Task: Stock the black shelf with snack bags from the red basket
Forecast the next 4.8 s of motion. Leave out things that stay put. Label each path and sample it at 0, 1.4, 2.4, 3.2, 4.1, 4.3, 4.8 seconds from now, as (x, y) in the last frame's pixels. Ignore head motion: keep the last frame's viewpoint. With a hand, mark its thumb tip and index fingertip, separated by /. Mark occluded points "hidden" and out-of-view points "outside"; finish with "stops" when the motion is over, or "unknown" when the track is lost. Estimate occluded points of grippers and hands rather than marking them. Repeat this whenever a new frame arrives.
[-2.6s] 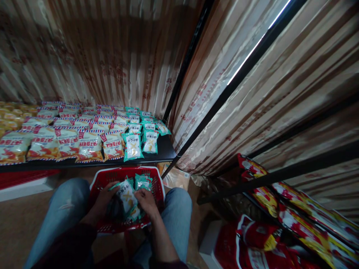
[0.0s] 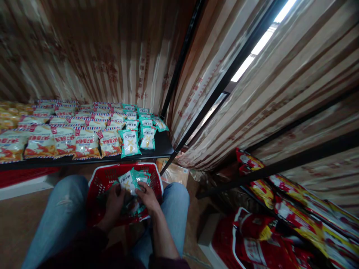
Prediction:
teal and white snack bag: (129, 184) (134, 183) (162, 161) (167, 146) (169, 125) (169, 120) (159, 113)
left hand: (123, 188)/(122, 185) (132, 186)/(134, 184) (155, 165)/(156, 158) (161, 151)/(163, 145) (164, 132)/(165, 126) (165, 125)/(164, 118) (157, 116)/(154, 110)
right hand: (134, 189)/(136, 183) (141, 183)/(139, 180) (168, 165)/(167, 160) (168, 149)/(170, 146) (172, 130)/(174, 129) (171, 124)/(172, 123) (171, 119)/(166, 118)

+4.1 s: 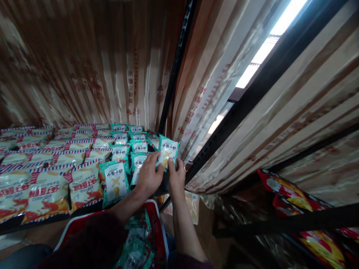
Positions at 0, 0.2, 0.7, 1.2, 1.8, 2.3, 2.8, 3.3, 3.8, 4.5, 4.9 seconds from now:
teal and white snack bag: (168, 152) (166, 145) (153, 137) (139, 136) (135, 138) (135, 138) (133, 139) (130, 139) (130, 139) (132, 139) (144, 137)
teal and white snack bag: (154, 140) (154, 140) (154, 140) (154, 140) (153, 140) (151, 139) (152, 136) (151, 134) (150, 132) (151, 133) hidden
left hand: (160, 164)/(162, 153) (161, 155)/(160, 143) (150, 141)/(146, 132) (137, 140)/(131, 132) (134, 141)/(128, 135) (134, 142)/(127, 135) (132, 142)/(126, 135) (130, 142)/(124, 136) (130, 142)/(125, 136) (131, 142)/(125, 137) (143, 142)/(137, 134)
right hand: (172, 159)/(174, 155) (170, 150)/(171, 147) (169, 143)/(163, 140) (154, 147)/(157, 141) (152, 147)/(157, 143) (149, 148)/(156, 137) (150, 146)/(157, 137) (150, 143)/(156, 134) (152, 139)/(156, 133) (155, 139)/(157, 134) unknown

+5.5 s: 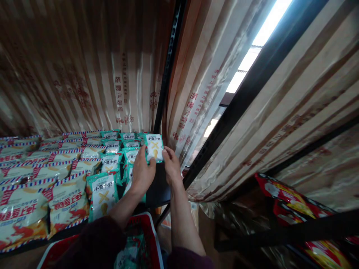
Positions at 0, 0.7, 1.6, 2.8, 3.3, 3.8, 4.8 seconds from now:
left hand: (153, 157)/(146, 145) (163, 175)/(159, 164) (154, 158)/(155, 153) unknown
right hand: (165, 150)/(164, 147) (164, 156)/(164, 150) (159, 153)/(159, 149) (149, 154)/(152, 145) (150, 154)/(155, 145) unknown

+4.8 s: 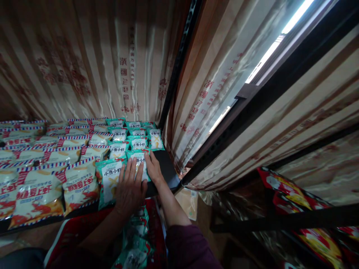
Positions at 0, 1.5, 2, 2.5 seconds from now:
right hand: (146, 153)/(145, 146) (152, 145)/(148, 141) (148, 140)/(143, 139) (160, 152)/(152, 149)

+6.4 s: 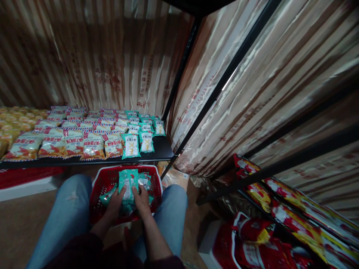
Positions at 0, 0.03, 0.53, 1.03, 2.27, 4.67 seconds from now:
teal and white snack bag: (128, 184) (129, 183) (134, 184) (134, 184) (143, 183) (166, 139)
left hand: (126, 187)/(127, 187) (126, 187)/(127, 187) (133, 191)/(134, 188) (134, 191)/(134, 191) (135, 185)/(134, 184) (164, 151)/(159, 142)
right hand: (134, 188)/(133, 190) (134, 188)/(134, 190) (141, 185)/(139, 189) (144, 185)/(142, 186) (149, 186)/(147, 183) (172, 145)/(173, 142)

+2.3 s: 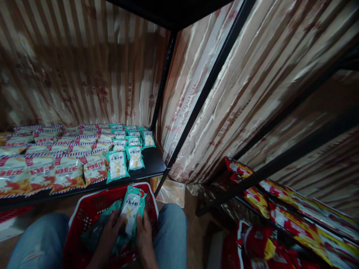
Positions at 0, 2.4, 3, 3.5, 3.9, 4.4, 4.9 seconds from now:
teal and white snack bag: (132, 209) (155, 152) (154, 144) (152, 143) stops
left hand: (123, 215)/(122, 212) (154, 166)/(148, 156) (154, 156)/(153, 152) (154, 155)/(152, 151) stops
right hand: (139, 213)/(138, 208) (162, 158)/(164, 154) (160, 150)/(161, 147) (158, 149)/(158, 145) (156, 149)/(157, 146) (154, 151)/(155, 145) (153, 150)/(154, 144)

